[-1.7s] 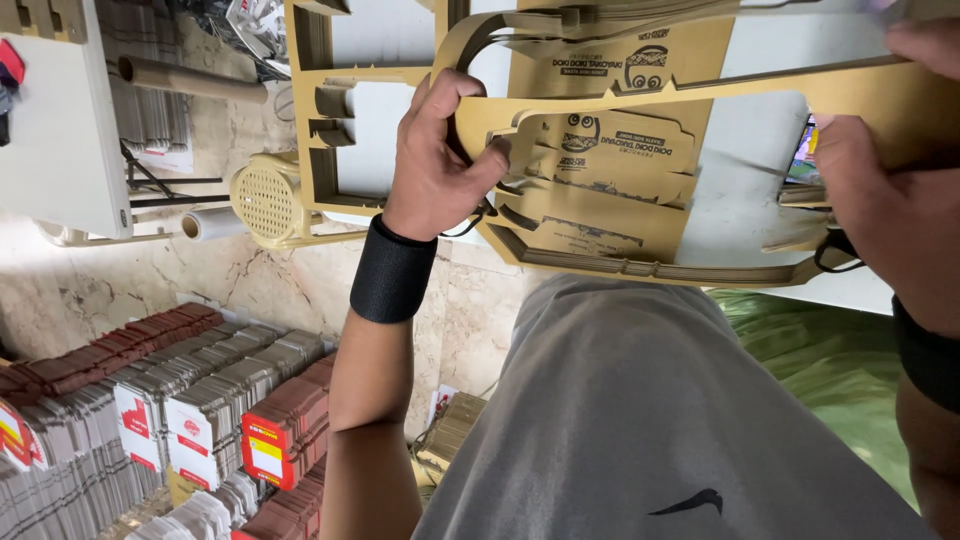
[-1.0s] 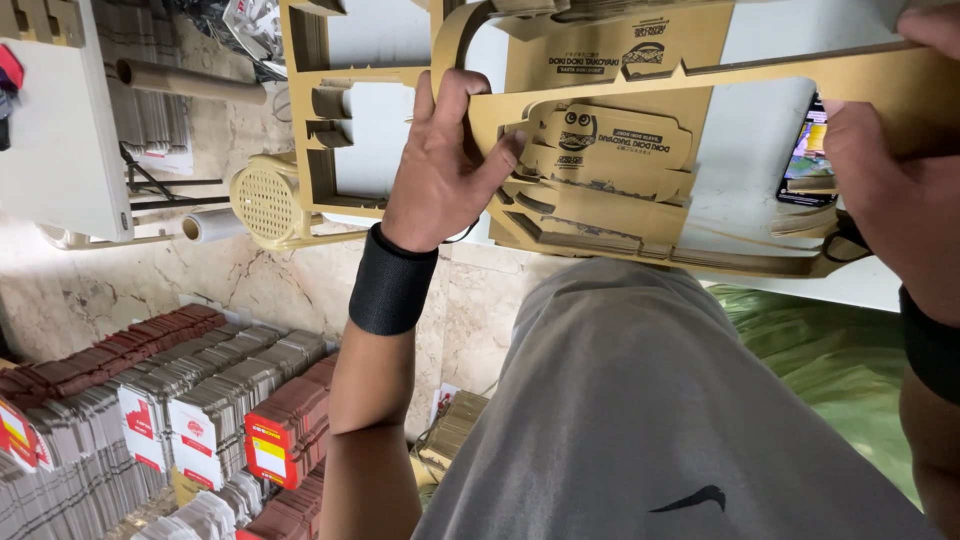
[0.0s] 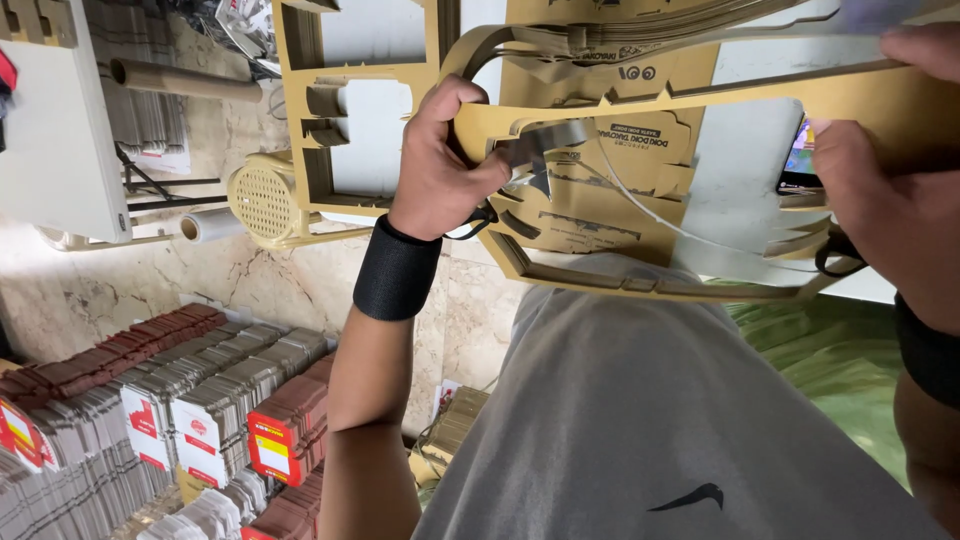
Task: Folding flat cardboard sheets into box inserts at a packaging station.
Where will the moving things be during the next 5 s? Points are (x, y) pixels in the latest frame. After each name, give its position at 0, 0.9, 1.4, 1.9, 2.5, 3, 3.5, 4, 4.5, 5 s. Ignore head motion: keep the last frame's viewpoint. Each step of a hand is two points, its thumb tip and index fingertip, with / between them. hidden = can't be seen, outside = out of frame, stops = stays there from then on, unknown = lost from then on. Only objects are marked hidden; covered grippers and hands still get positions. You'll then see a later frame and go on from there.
bundle of cut-out cardboard frames: (667, 99) (676, 108) (682, 98) (720, 88) (736, 108) (722, 106) (682, 81) (573, 129) (589, 94) (631, 91)
left hand: (496, 152)/(482, 125) (526, 169)/(505, 135) (529, 148)/(512, 123) (570, 134)/(562, 104) (589, 166)/(586, 132) (593, 157)/(589, 125) (559, 130)/(549, 107) (471, 171)/(474, 145) (459, 136)/(442, 91) (509, 146)/(471, 94)

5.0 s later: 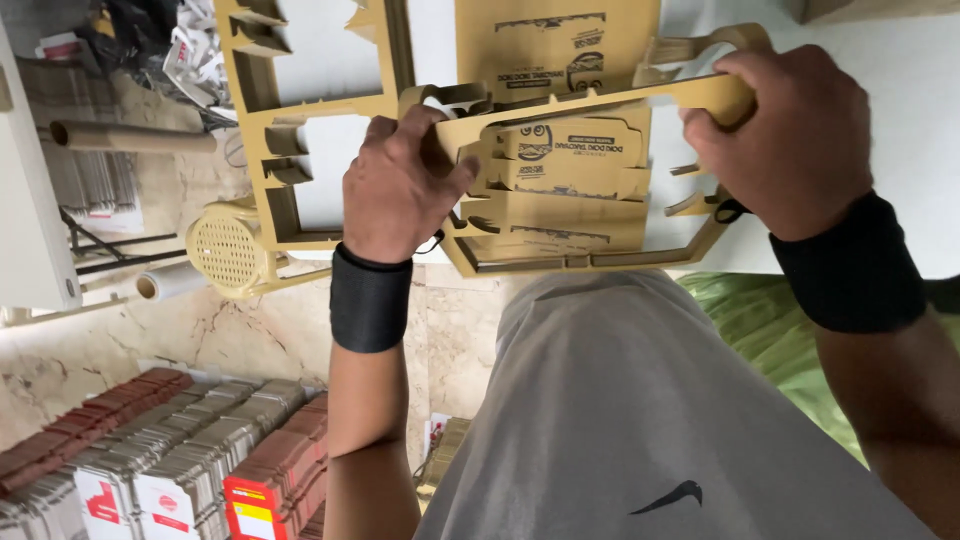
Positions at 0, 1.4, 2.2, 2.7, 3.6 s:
bundle of cut-out cardboard frames: (585, 102) (120, 138) (143, 120) (172, 76) (320, 110)
left hand: (477, 164)/(435, 118) (82, 179)/(42, 144) (101, 153)/(66, 118) (138, 110)/(112, 78) (283, 136)/(281, 117)
right hand: (700, 113)/(722, 78) (304, 136)/(284, 101) (301, 141)/(292, 100) (304, 93)/(302, 47) (392, 129)/(398, 102)

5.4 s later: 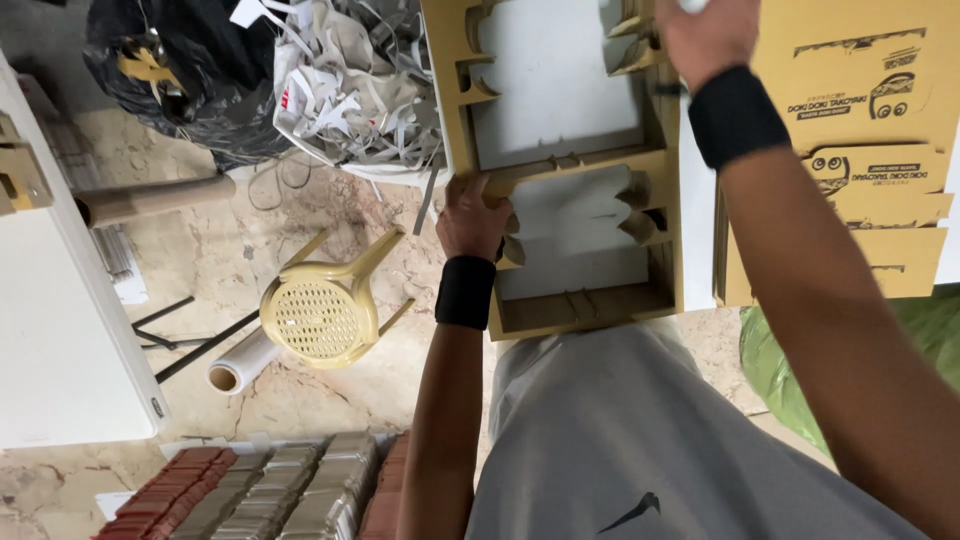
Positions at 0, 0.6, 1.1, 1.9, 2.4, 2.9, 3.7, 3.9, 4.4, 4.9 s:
bundle of die-cut box blanks: (878, 218) (878, 218) (861, 208) (867, 222) (862, 228) (889, 235) (896, 248) (876, 240) (913, 211) outside
left hand: (502, 205)/(487, 180) (691, 301)/(688, 281) (771, 285)/(755, 249) (772, 260)/(730, 255) (767, 292)/(724, 269) (795, 286)/(746, 276) (797, 268)/(760, 245) (781, 264)/(751, 246) (857, 278)/(829, 259) outside
right hand: (676, 13)/outside (880, 306)/(903, 298) (909, 264)/(927, 234) (923, 271)/(914, 249) (937, 258)/(919, 249) (957, 253)/(932, 249) outside (959, 217)/(953, 201) (946, 224)/(942, 217) outside

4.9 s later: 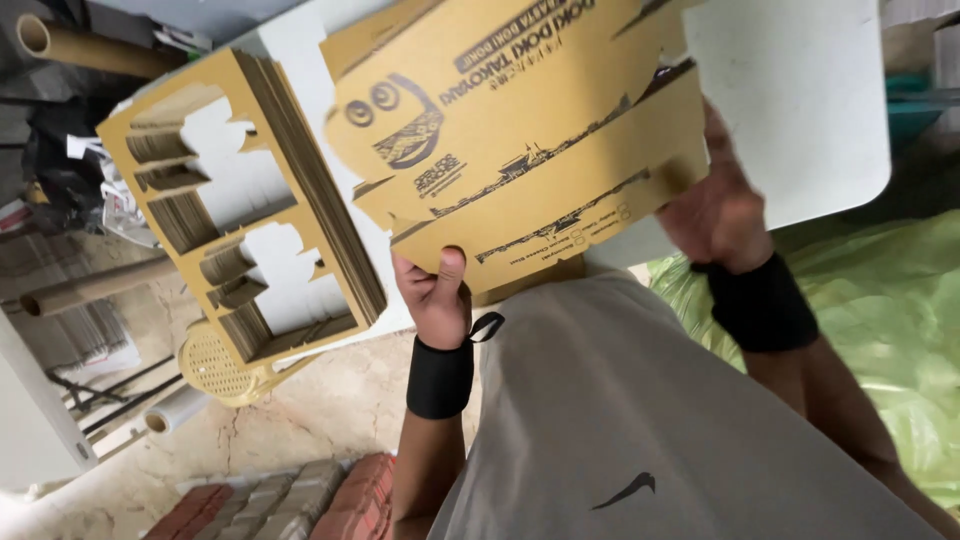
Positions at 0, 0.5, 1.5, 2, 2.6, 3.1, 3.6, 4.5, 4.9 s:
bundle of die-cut box blanks: (525, 150) (766, 25) outside hidden hidden hidden hidden hidden hidden
batch of printed cardboard sheets: (357, 42) (357, 42) (357, 42) (357, 42) (357, 42) (367, 203) (345, 202) (410, 190) (403, 197)
left hand: (451, 237)/(421, 211) (520, 193)/(526, 161) (455, 233)/(450, 225) (409, 290)/(390, 283) (434, 312)/(418, 302) (430, 319)/(421, 302) (420, 320)/(418, 309) (425, 322)/(408, 302) (429, 317)/(412, 306)
right hand: (697, 232)/(685, 134) (792, 94)/(804, 69) outside (882, 50)/(859, 77) (626, 267)/(638, 280) (541, 277)/(555, 238) (539, 279)/(549, 239) (556, 261)/(557, 241) (565, 271)/(578, 247)

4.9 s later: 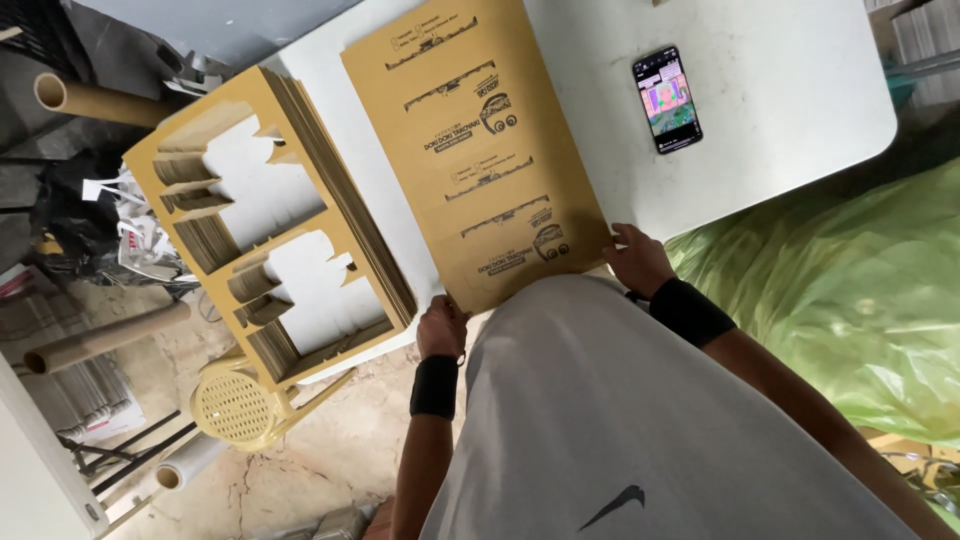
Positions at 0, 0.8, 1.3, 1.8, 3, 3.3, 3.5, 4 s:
left hand: (471, 313)/(451, 304) (466, 316)/(454, 304) (463, 304)/(452, 298) (457, 306)/(452, 298) (459, 299)/(445, 294) (459, 294)/(450, 290) (463, 287)/(451, 287) (468, 293)/(460, 295)

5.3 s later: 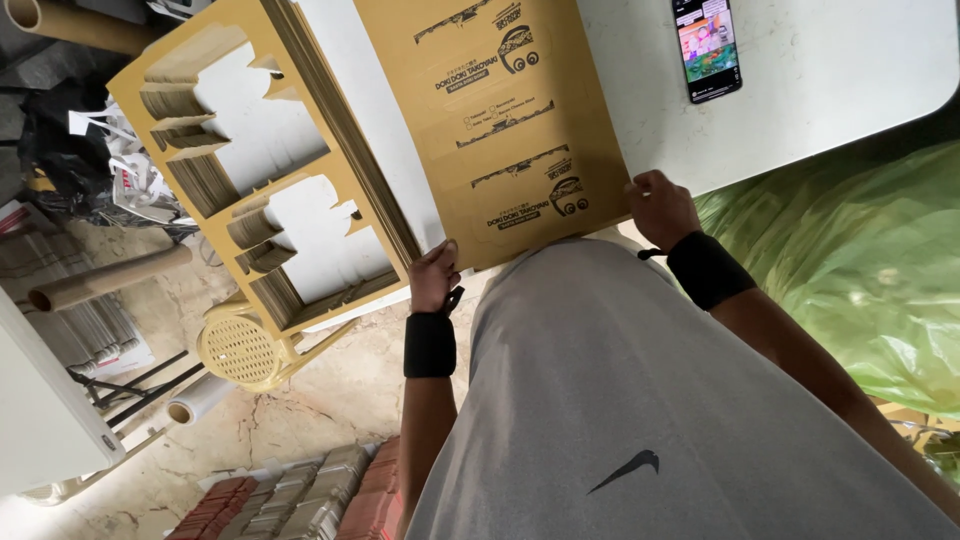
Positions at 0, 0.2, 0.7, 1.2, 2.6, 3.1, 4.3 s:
right hand: (630, 189)/(637, 184) (632, 182)/(637, 170) (629, 175)/(632, 160) (602, 178)/(626, 167) (611, 200)/(627, 175) stops

